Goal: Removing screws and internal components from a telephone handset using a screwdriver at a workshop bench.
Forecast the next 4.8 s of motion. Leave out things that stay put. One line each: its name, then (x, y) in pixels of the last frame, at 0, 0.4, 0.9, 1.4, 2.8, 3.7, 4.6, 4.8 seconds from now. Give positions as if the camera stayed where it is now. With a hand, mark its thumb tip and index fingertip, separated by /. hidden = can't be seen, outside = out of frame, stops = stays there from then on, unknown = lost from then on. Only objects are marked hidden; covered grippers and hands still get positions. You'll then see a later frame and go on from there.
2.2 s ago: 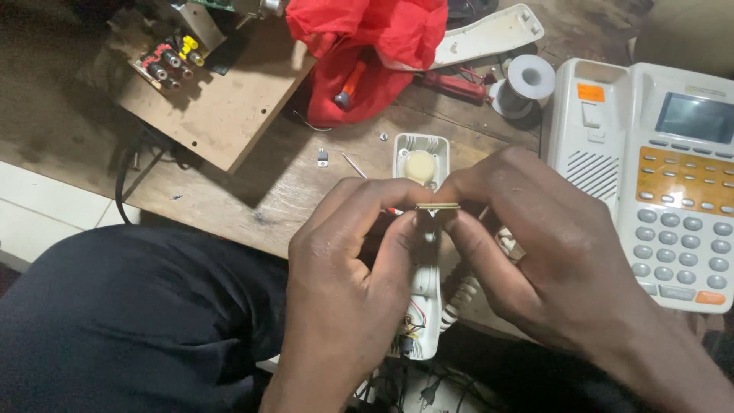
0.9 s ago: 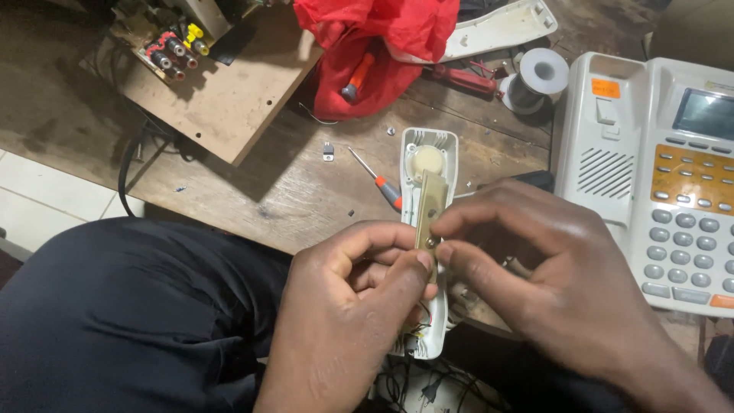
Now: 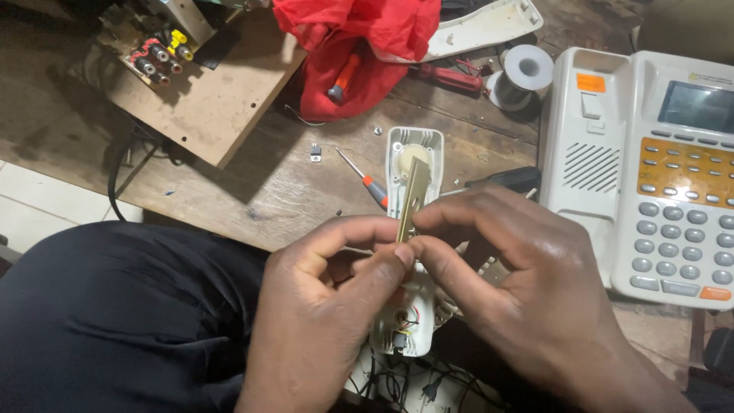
brass-colored metal plate: (411, 206) (414, 219) (427, 244) (413, 237) (422, 229) stops
left hand: (411, 256)/(414, 244) (409, 265)/(417, 249) (381, 277)/(399, 233) (401, 299)/(403, 231) (388, 276)/(405, 240) (390, 285)/(406, 236) (397, 289)/(400, 252) (383, 288)/(392, 261)
right hand: (421, 244)/(424, 226) (435, 224)/(447, 229) (433, 206)/(450, 235) (416, 217)/(431, 197) (432, 200)/(428, 195) (431, 204)/(427, 201) stops

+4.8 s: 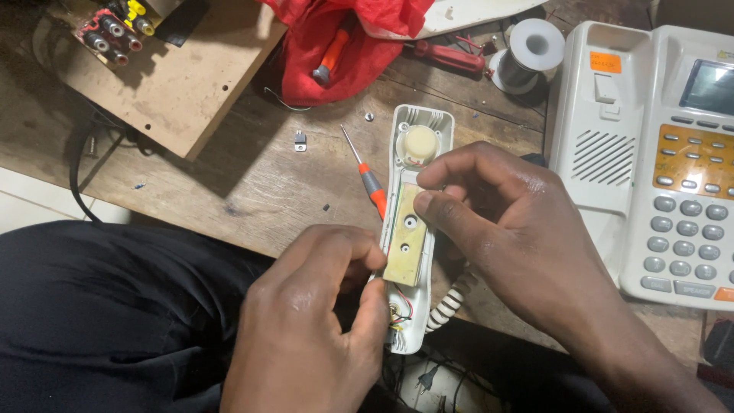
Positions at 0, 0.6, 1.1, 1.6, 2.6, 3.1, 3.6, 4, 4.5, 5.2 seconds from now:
brass-colored metal plate: (407, 235) (407, 236) (407, 237) (408, 237) (409, 239) (411, 210) (411, 210) (411, 210) (412, 193) (408, 192)
open white telephone handset: (408, 232) (409, 231) (409, 232) (409, 232) (411, 233) (415, 217) (416, 205) (417, 200) stops
small metal screw: hidden hidden hidden hidden hidden (480, 187) (467, 186) (463, 181) (454, 182) hidden
left hand: (368, 290)/(377, 262) (370, 284)/(378, 283) (369, 288)/(379, 278) (378, 283)/(377, 281) (379, 288)/(378, 278) (371, 263)/(375, 267) (379, 241)/(384, 206) (378, 274)/(389, 220) (423, 269)/(406, 211) (434, 271)/(393, 209)
right hand: (421, 199)/(420, 195) (420, 201)/(419, 195) (421, 202)/(420, 197) (420, 202)/(419, 199) (418, 203)/(421, 194) (484, 189)/(471, 186) (479, 194)/(444, 184) (475, 178)/(475, 173) (482, 172)/(459, 172) (447, 205)/(435, 215)

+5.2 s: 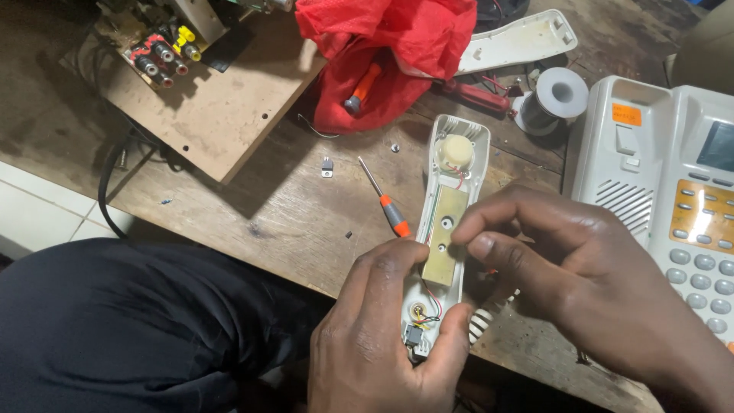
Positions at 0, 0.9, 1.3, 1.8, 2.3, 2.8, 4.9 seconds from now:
brass-colored metal plate: (444, 236) (443, 237) (441, 238) (449, 242) (449, 246) (449, 249) (446, 253)
black-handled screwdriver: (554, 207) (554, 207) (554, 207) (554, 207) (516, 211) (558, 226) hidden
left hand: (460, 313)/(425, 248) (457, 316)/(424, 257) (454, 314)/(422, 250) (466, 318)/(418, 236) (466, 314)/(422, 240) (468, 310)/(424, 255) (463, 310)/(460, 249)
right hand: (473, 245)/(459, 252) (452, 243)/(444, 246) (461, 232)/(450, 235) (483, 274)/(492, 263) (513, 231)/(526, 210) (519, 251)/(545, 220) unknown

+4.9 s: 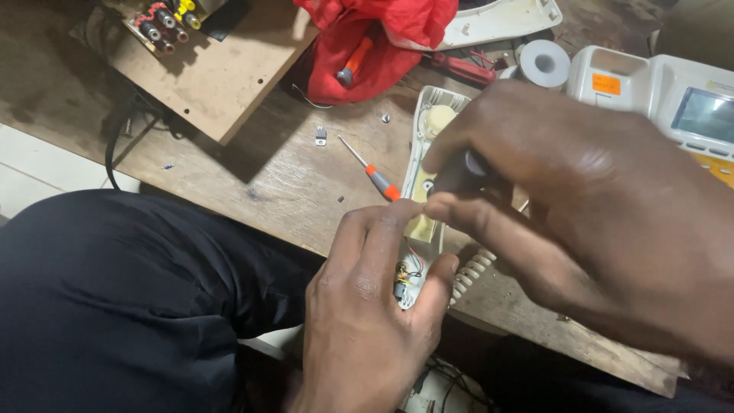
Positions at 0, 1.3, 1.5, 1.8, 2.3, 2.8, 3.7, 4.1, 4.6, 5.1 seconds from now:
brass-colored metal plate: (424, 201) (430, 198) (428, 198) (428, 204) (428, 201) (412, 190) (418, 200) (418, 195) (416, 212) (420, 199)
open white telephone handset: (424, 202) (428, 200) (427, 200) (427, 206) (426, 200) (409, 186) (414, 195) stops
black-handled screwdriver: hidden hidden hidden (480, 181) hidden hidden (454, 218) (443, 215) hidden hidden
left hand: (443, 261)/(439, 200) (429, 249)/(418, 192) (423, 251)/(421, 196) (425, 255)/(418, 202) (435, 258)/(395, 195) (425, 227)/(391, 192) (432, 250)/(393, 198) (435, 244)/(393, 195) (434, 246)/(392, 196) (430, 238)/(405, 204)

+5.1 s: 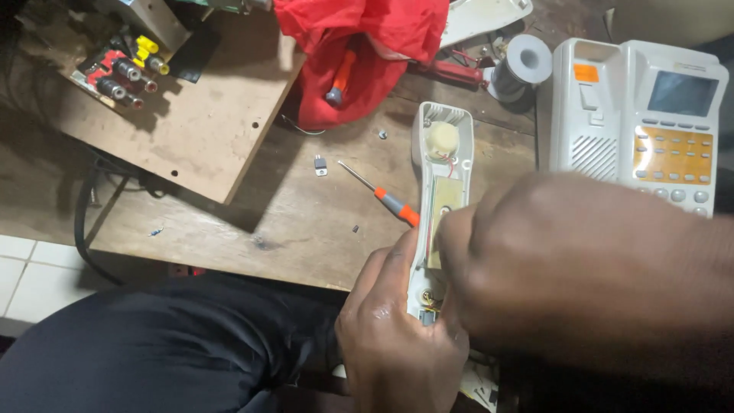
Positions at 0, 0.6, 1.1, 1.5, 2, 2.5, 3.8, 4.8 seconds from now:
brass-colored metal plate: (443, 221) (456, 237) (460, 254) (453, 251) (442, 244) (445, 244) (457, 238) (446, 226)
open white telephone handset: (439, 217) (450, 224) (454, 232) (444, 229) (432, 237) (437, 237) (441, 231) (436, 224)
black-handled screwdriver: hidden hidden (495, 276) (517, 255) (552, 223) (520, 218) (521, 202) (516, 184)
left hand: (464, 262)/(424, 226) (470, 280)/(436, 264) (466, 295)/(458, 276) (462, 305)/(453, 289) (464, 283)/(404, 203) (447, 246)/(438, 220) (456, 180)/(421, 228) (448, 185)/(451, 190)
right hand: (516, 274)/(524, 269) (515, 265)/(494, 270) (491, 287)/(494, 296) (496, 312)/(493, 298) (491, 223)/(471, 190) (467, 211)/(464, 195) (489, 203)/(478, 189) (498, 198)/(499, 177)

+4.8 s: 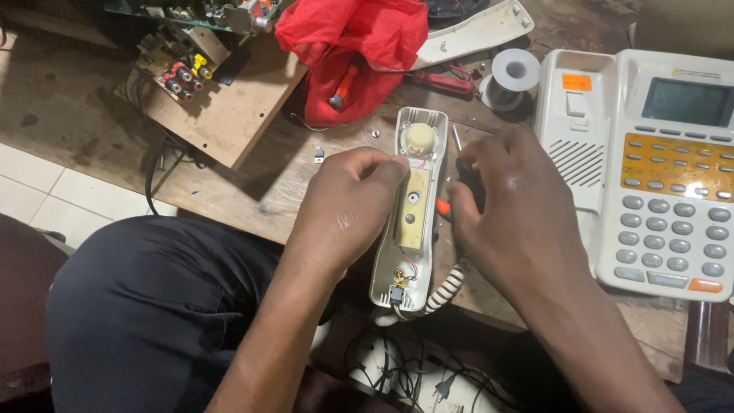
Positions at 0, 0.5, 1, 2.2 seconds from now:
orange and gray precision screwdriver: (443, 208) (444, 197) (475, 136) (467, 141)
left hand: (398, 164)/(415, 175) (361, 153)/(367, 146) (410, 177)/(384, 194) (333, 182)/(341, 169)
right hand: (461, 187)/(466, 170) (446, 211)/(470, 223) (468, 157)/(484, 172) (420, 198)/(428, 228)

